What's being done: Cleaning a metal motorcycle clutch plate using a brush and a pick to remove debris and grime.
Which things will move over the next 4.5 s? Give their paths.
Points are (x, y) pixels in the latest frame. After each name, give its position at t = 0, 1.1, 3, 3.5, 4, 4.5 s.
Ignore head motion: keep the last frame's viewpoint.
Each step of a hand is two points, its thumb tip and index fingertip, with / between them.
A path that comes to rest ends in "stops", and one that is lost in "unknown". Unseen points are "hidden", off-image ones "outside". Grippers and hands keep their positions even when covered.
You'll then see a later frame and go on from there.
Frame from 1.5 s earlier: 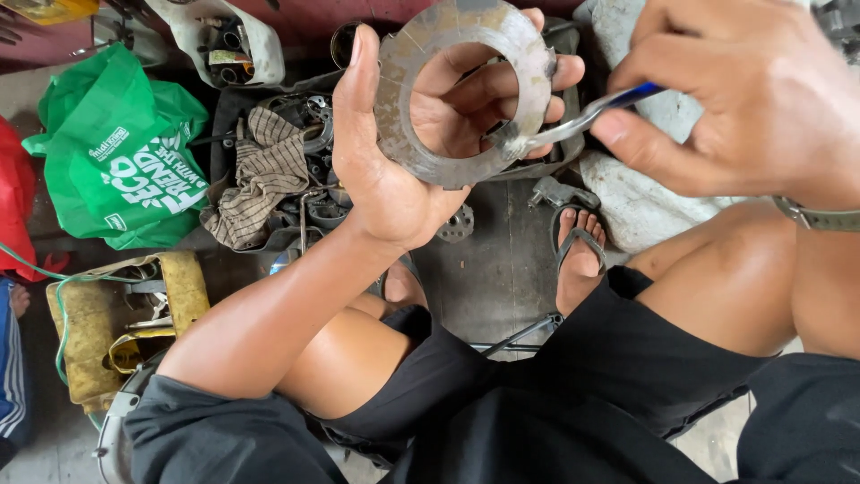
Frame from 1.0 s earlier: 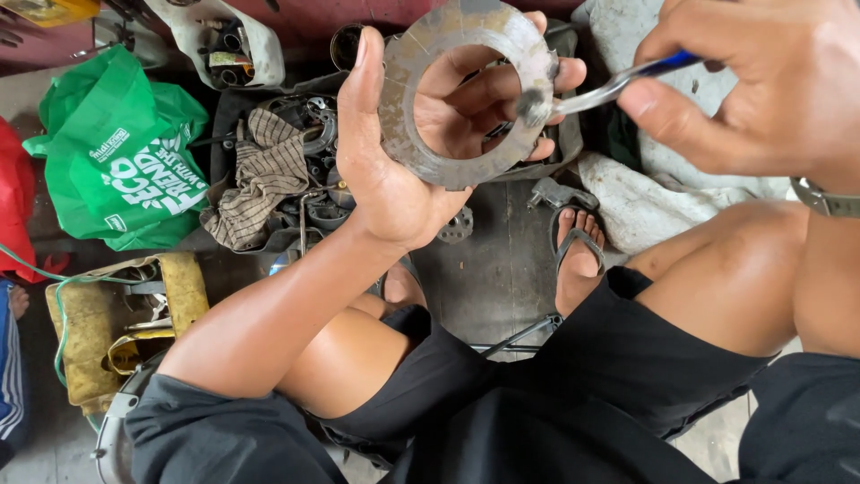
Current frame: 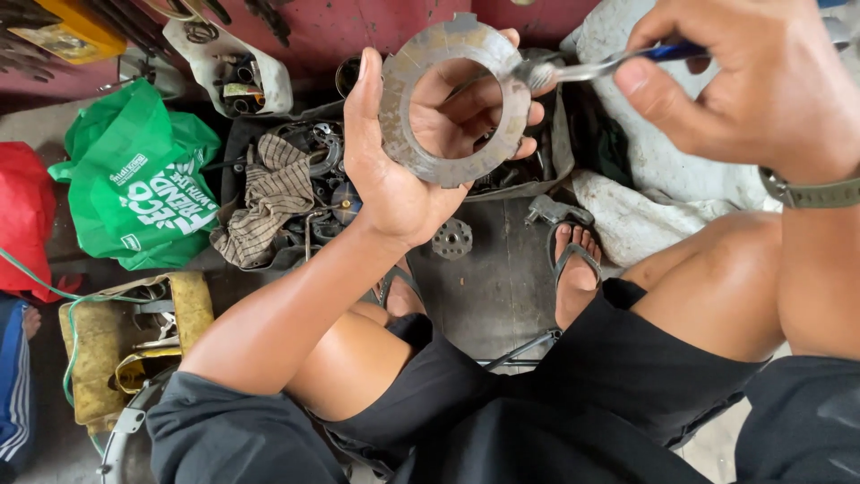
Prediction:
metal ring clutch plate: (454, 101) (442, 89) (440, 82) outside outside outside
blue-handled toothbrush: (625, 59) (641, 100) hidden (739, 51) outside outside
left hand: (367, 63)/(489, 67) (353, 52)/(497, 29) (355, 32)/(494, 19) outside outside outside
right hand: (623, 67)/(641, 61) (594, 148)/(610, 137) unknown

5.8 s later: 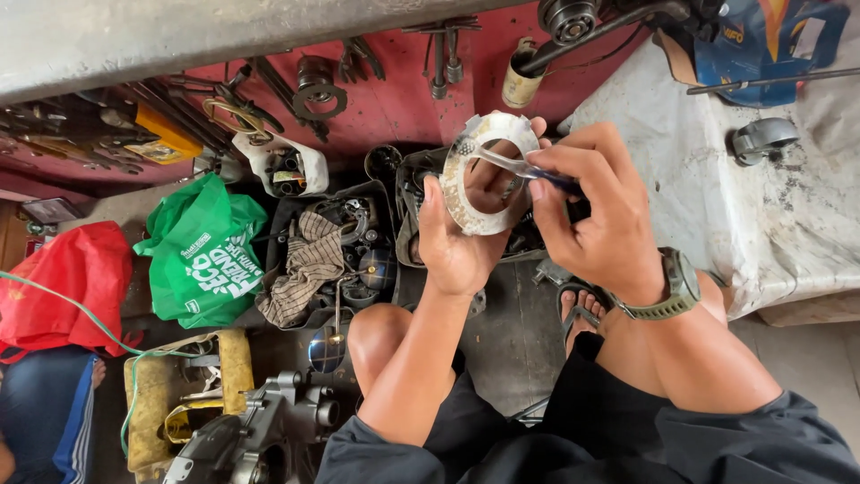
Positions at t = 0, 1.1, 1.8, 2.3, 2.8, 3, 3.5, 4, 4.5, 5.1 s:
metal ring clutch plate: (490, 173) (492, 178) (479, 177) (488, 178) (494, 169) (493, 167) (486, 182) (469, 220) (470, 222) (462, 207)
blue-handled toothbrush: (521, 168) (526, 176) (503, 187) (536, 160) (522, 175) (530, 161) (517, 188) (511, 223) (523, 208) (494, 217)
left hand: (430, 179)/(526, 130) (433, 188)/(521, 135) (420, 183)/(513, 140) (426, 180)/(520, 141) (429, 169)/(522, 141) (430, 165)/(521, 135) (425, 181)/(511, 145) (402, 224)/(502, 175) (406, 226)/(496, 175) (404, 208)/(495, 167)
right hand: (543, 174)/(541, 151) (546, 188)/(542, 165) (527, 196)/(524, 174) (553, 176)/(548, 151) (545, 181)/(537, 161) (548, 172)/(540, 153) (540, 191)/(527, 171) (540, 221)/(524, 203) (542, 217)/(530, 197) (521, 214)/(504, 197)

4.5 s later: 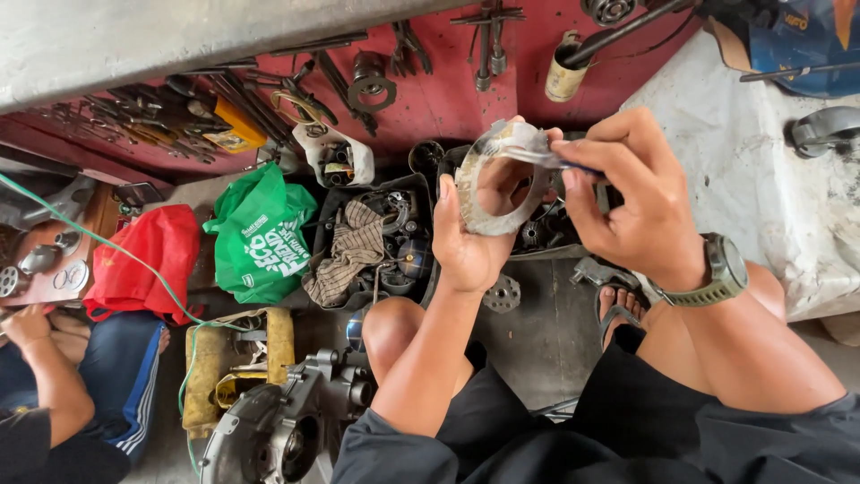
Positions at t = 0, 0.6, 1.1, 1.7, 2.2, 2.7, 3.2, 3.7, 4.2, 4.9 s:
blue-handled toothbrush: (552, 160) (526, 174) (541, 160) (545, 154) (531, 174) (547, 157) (546, 161) (531, 180) (543, 162) (534, 173)
left hand: (444, 177)/(529, 135) (442, 164)/(529, 131) (451, 160)/(528, 118) (444, 166)/(523, 136) (444, 162)/(532, 133) (448, 164)/(530, 128) stops
right hand: (570, 168)/(560, 149) (552, 172)/(535, 154) (565, 160)/(552, 144) (567, 156)/(557, 139) (554, 174)/(548, 157) (566, 162)/(560, 146) (566, 163)/(560, 149) (558, 175)/(544, 162) (564, 166)/(556, 150) (559, 173)/(547, 159)

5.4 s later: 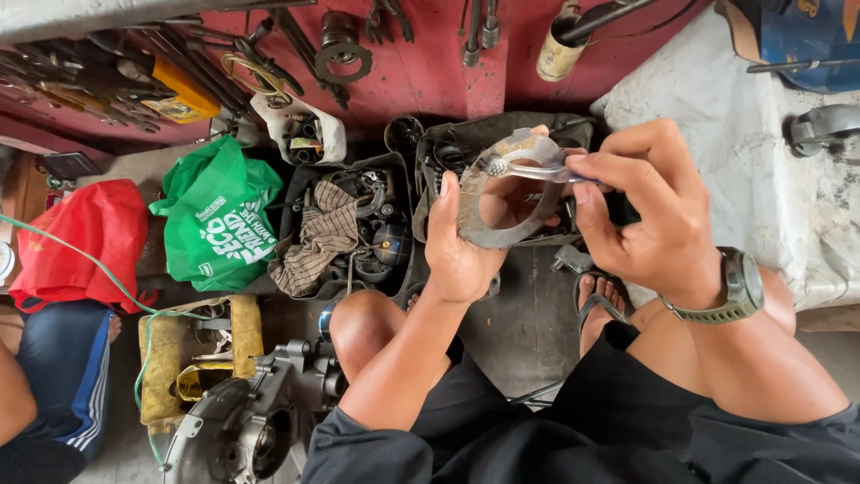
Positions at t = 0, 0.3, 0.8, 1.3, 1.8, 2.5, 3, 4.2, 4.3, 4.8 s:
blue-handled toothbrush: (559, 173) (557, 178) (554, 181) (538, 201) (550, 185) (534, 200) (539, 193) (531, 208) (539, 197) (552, 179)
left hand: (449, 173)/(544, 144) (451, 171)/(545, 145) (452, 172)/(546, 146) (450, 175)/(539, 163) (453, 173)/(551, 150) (446, 172)/(542, 152) (442, 173)/(539, 140) stops
right hand: (583, 182)/(577, 162) (581, 185)/(572, 167) (583, 186)/(572, 165) (571, 198)/(555, 179) (579, 188)/(567, 171) (567, 198)/(554, 182) (569, 195)/(553, 179) (563, 204)/(545, 191) (568, 198)/(554, 184) (578, 186)/(568, 168)

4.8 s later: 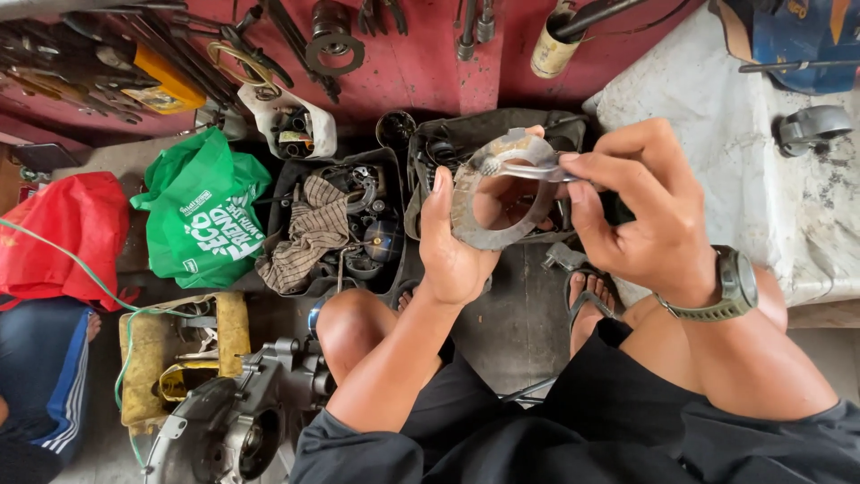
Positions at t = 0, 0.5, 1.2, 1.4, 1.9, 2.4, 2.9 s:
blue-handled toothbrush: (552, 173) (548, 179) (547, 178) (540, 189) (522, 213) (532, 202) (560, 178)
left hand: (442, 169)/(537, 136) (442, 168)/(536, 137) (444, 166)/(540, 145) (446, 166)/(535, 138) (439, 174)/(534, 141) (447, 190)/(538, 148) (452, 175)/(544, 144)
right hand: (578, 182)/(569, 162) (575, 186)/(563, 165) (575, 185)/(562, 166) (569, 194)/(556, 173) (554, 209)/(535, 192) (565, 203)/(546, 186) (585, 181)/(570, 164)

